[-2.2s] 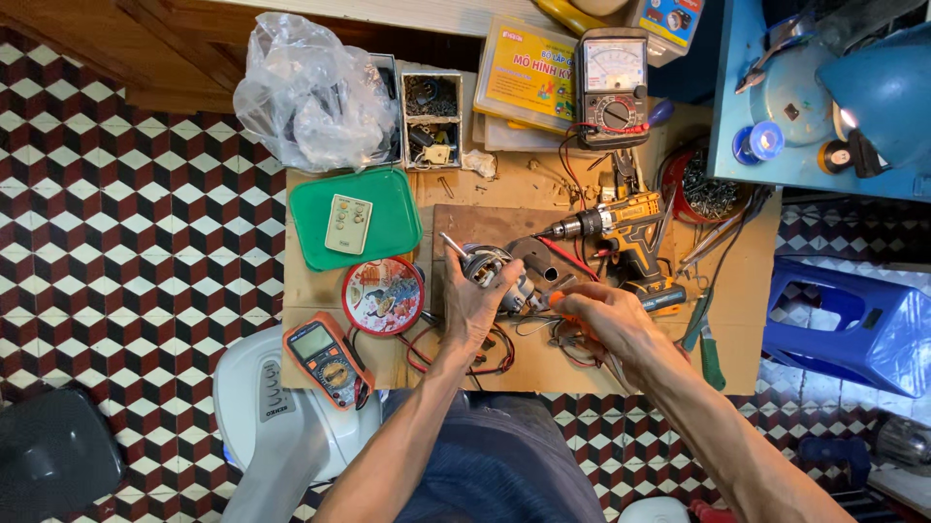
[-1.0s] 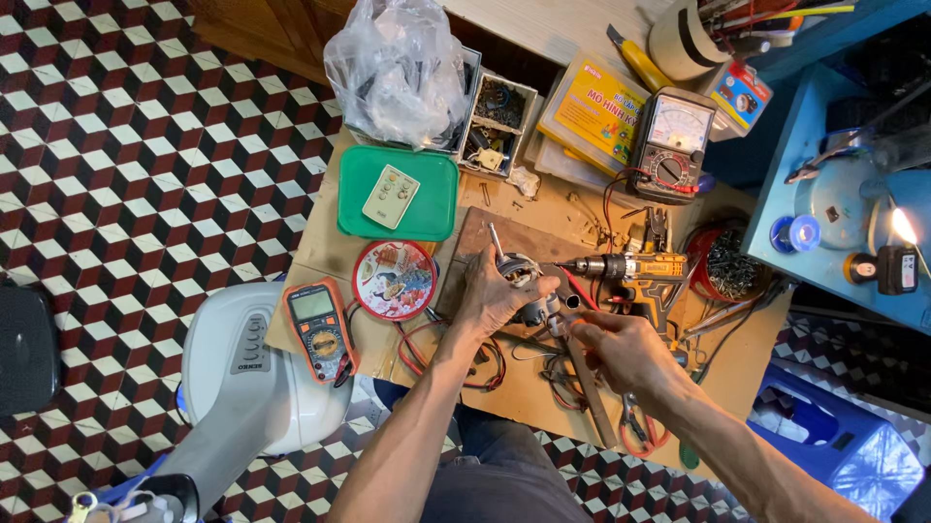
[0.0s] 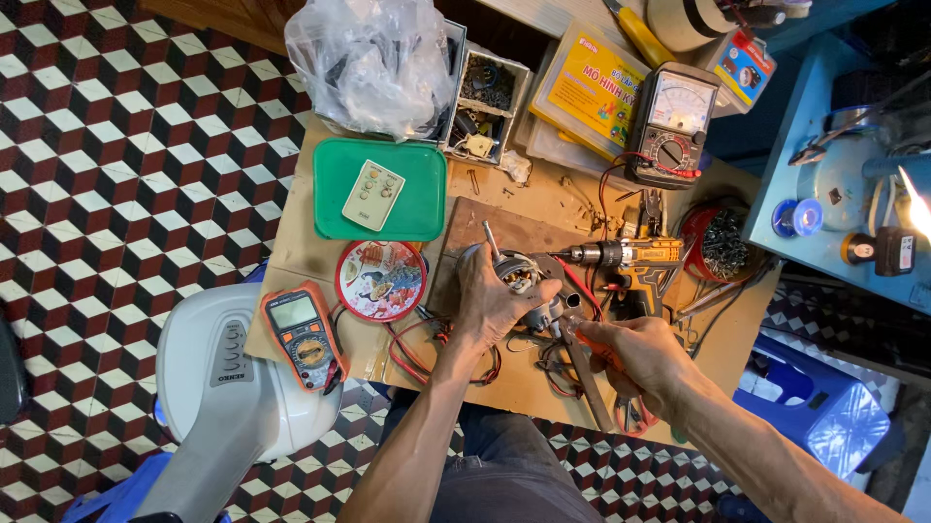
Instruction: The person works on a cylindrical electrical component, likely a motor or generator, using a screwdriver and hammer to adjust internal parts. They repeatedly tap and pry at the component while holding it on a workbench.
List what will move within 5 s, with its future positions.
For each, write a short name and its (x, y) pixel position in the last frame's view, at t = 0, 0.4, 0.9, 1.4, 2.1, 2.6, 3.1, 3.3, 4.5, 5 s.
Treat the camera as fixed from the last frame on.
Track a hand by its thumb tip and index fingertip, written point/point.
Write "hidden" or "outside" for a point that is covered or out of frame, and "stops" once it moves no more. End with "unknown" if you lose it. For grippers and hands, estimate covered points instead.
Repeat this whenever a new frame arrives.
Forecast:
orange-handled screwdriver: (594, 347) (591, 345) hidden hidden hidden hidden hidden hidden (561, 336) (566, 326)
left hand: (555, 294)/(495, 243) (556, 290)/(489, 236) (559, 289)/(496, 237) (560, 294)/(493, 243) (563, 291)/(497, 242) (560, 285)/(496, 239) (558, 287)/(492, 242) (563, 289)/(496, 242) (532, 288)/(484, 241) (535, 285)/(482, 240)
right hand: (583, 322)/(577, 349) (585, 323)/(580, 349) (584, 330)/(587, 339) (591, 333)/(584, 348) (592, 325)/(581, 347) (589, 328)/(585, 341) (586, 329)/(590, 336) (589, 328)/(592, 336) (559, 355)/(578, 347) (575, 357)/(573, 343)

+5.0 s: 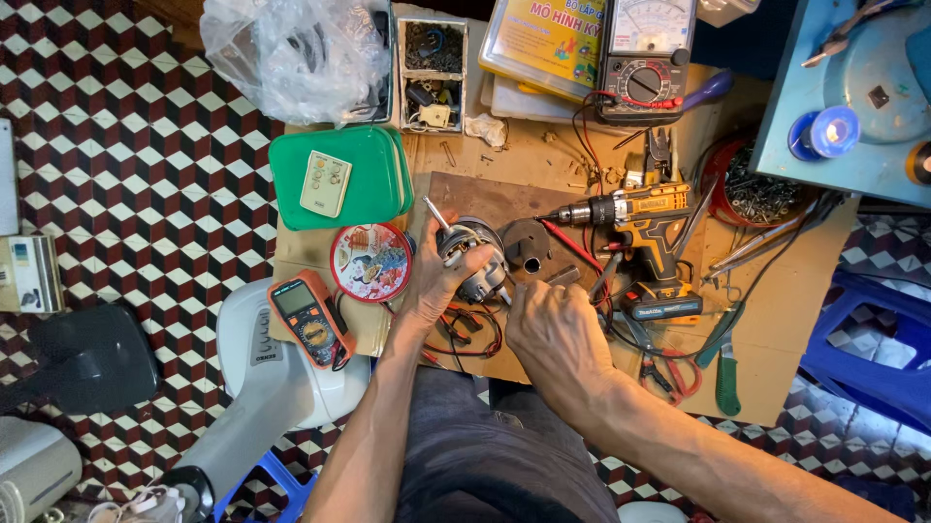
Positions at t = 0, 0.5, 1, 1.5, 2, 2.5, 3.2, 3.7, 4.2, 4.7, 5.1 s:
orange-handled screwdriver: (528, 294) (527, 284) (509, 277) (506, 284) (527, 279) (509, 291) (511, 289) (598, 331) (602, 262) (574, 272) (574, 272)
left hand: (487, 255)/(454, 214) (477, 243)/(444, 206) (478, 239)/(445, 199) (476, 238)/(444, 198) (476, 237)/(444, 198) (474, 239)/(444, 198) (474, 234)/(443, 194) (472, 238)/(442, 197) (464, 232)/(439, 192) (475, 306)/(423, 208) (480, 289)/(437, 215)
right hand: (549, 325)/(547, 310) (514, 282)/(536, 278) (512, 322)/(512, 288) (503, 290)/(517, 289) (509, 289)/(535, 256) (491, 305)/(522, 281) (521, 339)/(506, 288) (591, 351)/(618, 339) (600, 279)/(616, 268) (522, 296)/(542, 270) (514, 277)/(535, 241)

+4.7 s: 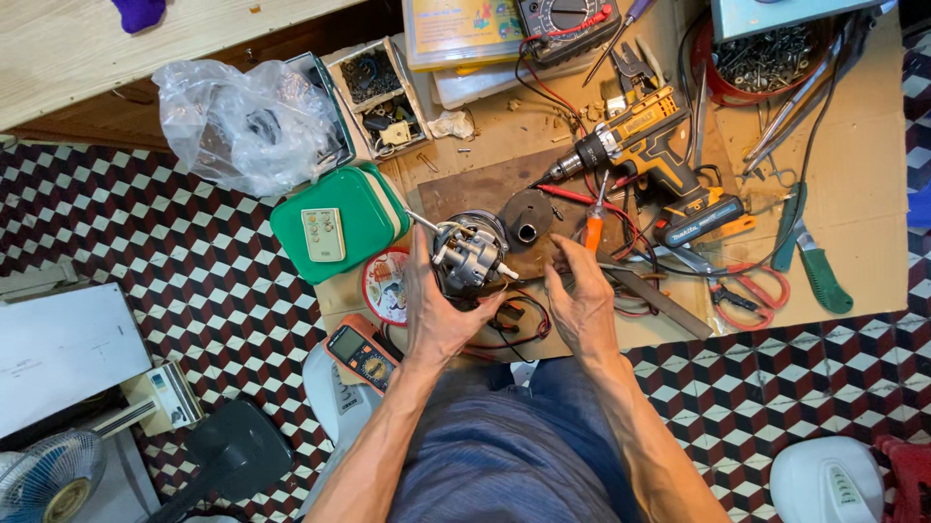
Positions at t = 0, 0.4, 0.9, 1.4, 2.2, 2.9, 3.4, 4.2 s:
metal fan motor: (468, 254) (469, 252) (449, 255) (469, 226) (476, 205) (471, 202) (466, 205) (461, 202)
left hand: (501, 296)/(414, 226) (503, 279)/(433, 228) (491, 274)/(419, 224) (511, 257)/(439, 188) (505, 241)/(454, 163) (498, 233)/(455, 173) (495, 227)/(467, 189) (492, 230)/(460, 186)
right hand: (547, 270)/(556, 237) (532, 255)/(535, 212) (560, 268)/(569, 238) (542, 256)/(550, 221) (484, 267)/(498, 249) (529, 228)/(532, 198) stops

